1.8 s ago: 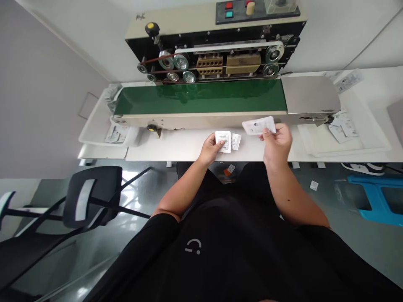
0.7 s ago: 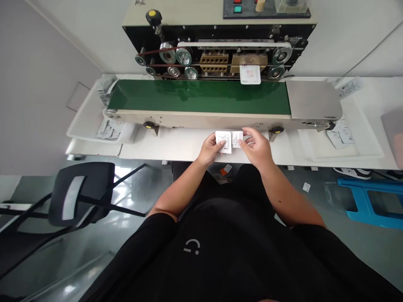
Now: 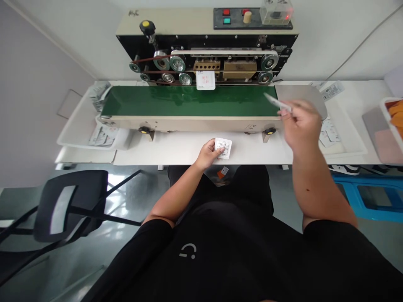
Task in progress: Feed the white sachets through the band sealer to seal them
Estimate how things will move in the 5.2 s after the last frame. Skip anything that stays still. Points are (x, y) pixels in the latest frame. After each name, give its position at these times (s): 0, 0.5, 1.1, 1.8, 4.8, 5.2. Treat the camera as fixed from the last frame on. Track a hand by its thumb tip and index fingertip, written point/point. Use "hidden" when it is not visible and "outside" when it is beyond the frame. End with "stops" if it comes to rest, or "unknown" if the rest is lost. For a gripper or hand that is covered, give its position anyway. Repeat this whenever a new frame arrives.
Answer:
white sachet: (278, 102) (268, 76) (232, 79) (232, 79) hidden hidden
white sachet: (223, 148) (223, 148) (224, 146) (287, 76) (132, 78) (132, 78)
right hand: (279, 112)/(275, 109) (273, 83)/(273, 81) (227, 144)/(223, 138) (301, 87)/(299, 84) unknown

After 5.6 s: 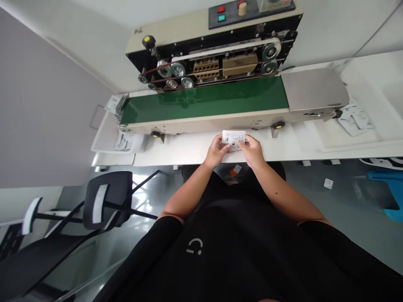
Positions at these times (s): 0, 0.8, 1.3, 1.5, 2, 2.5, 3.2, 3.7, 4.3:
white sachet: (234, 139) (237, 141) (250, 126) (278, 82) (242, 72) (143, 83) stops
white sachet: (232, 140) (222, 140) (228, 143) (228, 143) (227, 143) (223, 141) (279, 61) (242, 71) (135, 90)
left hand: (230, 146)/(227, 138) (220, 139)/(222, 137) (226, 143)/(227, 142) (226, 143)/(227, 142) (225, 144)/(226, 143) (221, 142)/(222, 141) stops
right hand: (237, 140)/(236, 137) (239, 142)/(240, 139) (263, 132)/(266, 130) (295, 94)/(294, 94) (258, 78)/(256, 76) (227, 151)/(230, 141) (308, 71)/(304, 76) (253, 78)/(253, 81) unknown

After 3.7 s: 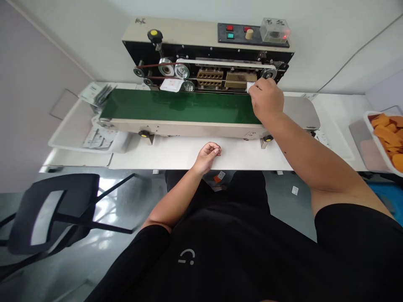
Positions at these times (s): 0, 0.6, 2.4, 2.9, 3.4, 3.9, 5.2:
white sachet: (251, 87) (111, 91) stops
bunch of white sachets: hidden hidden hidden (317, 107) (228, 150) (223, 150) (227, 162)
white sachet: hidden hidden hidden hidden hidden (239, 151) (259, 150)
left hand: (218, 150)/(217, 149) (219, 148)/(217, 148) (221, 148)/(218, 148) (242, 146)/(237, 134) (229, 156)/(225, 146) (221, 156)/(220, 150) (235, 168)/(235, 162)

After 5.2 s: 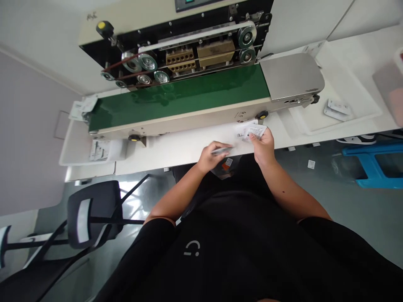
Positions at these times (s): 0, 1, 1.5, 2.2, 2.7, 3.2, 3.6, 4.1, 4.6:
bunch of white sachets: (222, 150) (208, 139) (208, 140) (207, 139) (206, 145) (205, 144) stops
white sachet: (252, 131) (275, 61) (271, 71) (238, 59) (213, 66) stops
white sachet: hidden hidden hidden hidden (219, 143) (243, 112) (274, 45) (241, 57) (214, 65)
left hand: (228, 155)/(229, 149) (210, 144)/(204, 139) (210, 144)/(204, 141) (211, 145)/(204, 140) (210, 149)/(206, 142) (210, 148)/(206, 142) (211, 148)/(206, 142) (210, 148)/(206, 142) (208, 146)/(209, 136)
right hand: (249, 134)/(253, 128) (288, 71)/(283, 74) (289, 76)/(284, 85) (247, 70)/(245, 66) (219, 146)/(220, 145) (252, 112)/(255, 114) (290, 51)/(285, 50) (250, 65)/(247, 63) (217, 145)/(216, 142)

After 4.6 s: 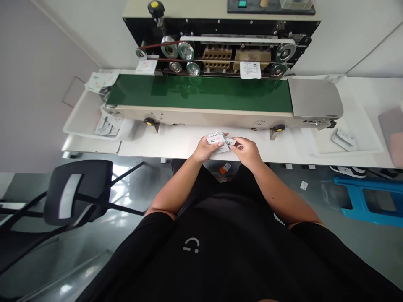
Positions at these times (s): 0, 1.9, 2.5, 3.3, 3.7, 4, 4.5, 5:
white sachet: (229, 143) (297, 72) (259, 71) stops
white sachet: hidden (231, 142) (231, 140) (286, 113) (306, 74) (285, 71) (256, 69) (256, 69)
right hand: (230, 146)/(229, 143) (298, 64)/(294, 69) (264, 130)/(263, 123) (289, 108)/(287, 111) (308, 80)/(324, 67) (288, 69)/(310, 59) (242, 132)/(241, 128) (257, 125)/(258, 125)

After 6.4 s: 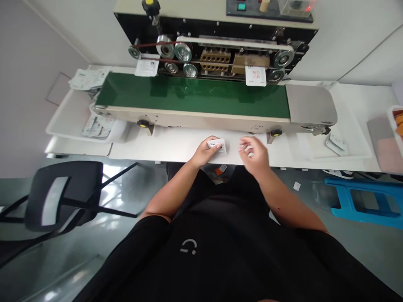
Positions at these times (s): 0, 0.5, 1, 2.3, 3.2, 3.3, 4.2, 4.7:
bunch of white sachets: (217, 147) (246, 130) (296, 77) (177, 61) (177, 61) (177, 61) (177, 61) hidden
small stack of white sachets: (336, 144) (336, 144) hidden (330, 134) (336, 104) (353, 107) (218, 139) (220, 139)
right hand: (240, 148)/(240, 141) (249, 141)/(250, 138) (301, 90)/(299, 84) (332, 143)/(336, 130) (337, 111)/(339, 108) (346, 108)/(351, 105) unknown

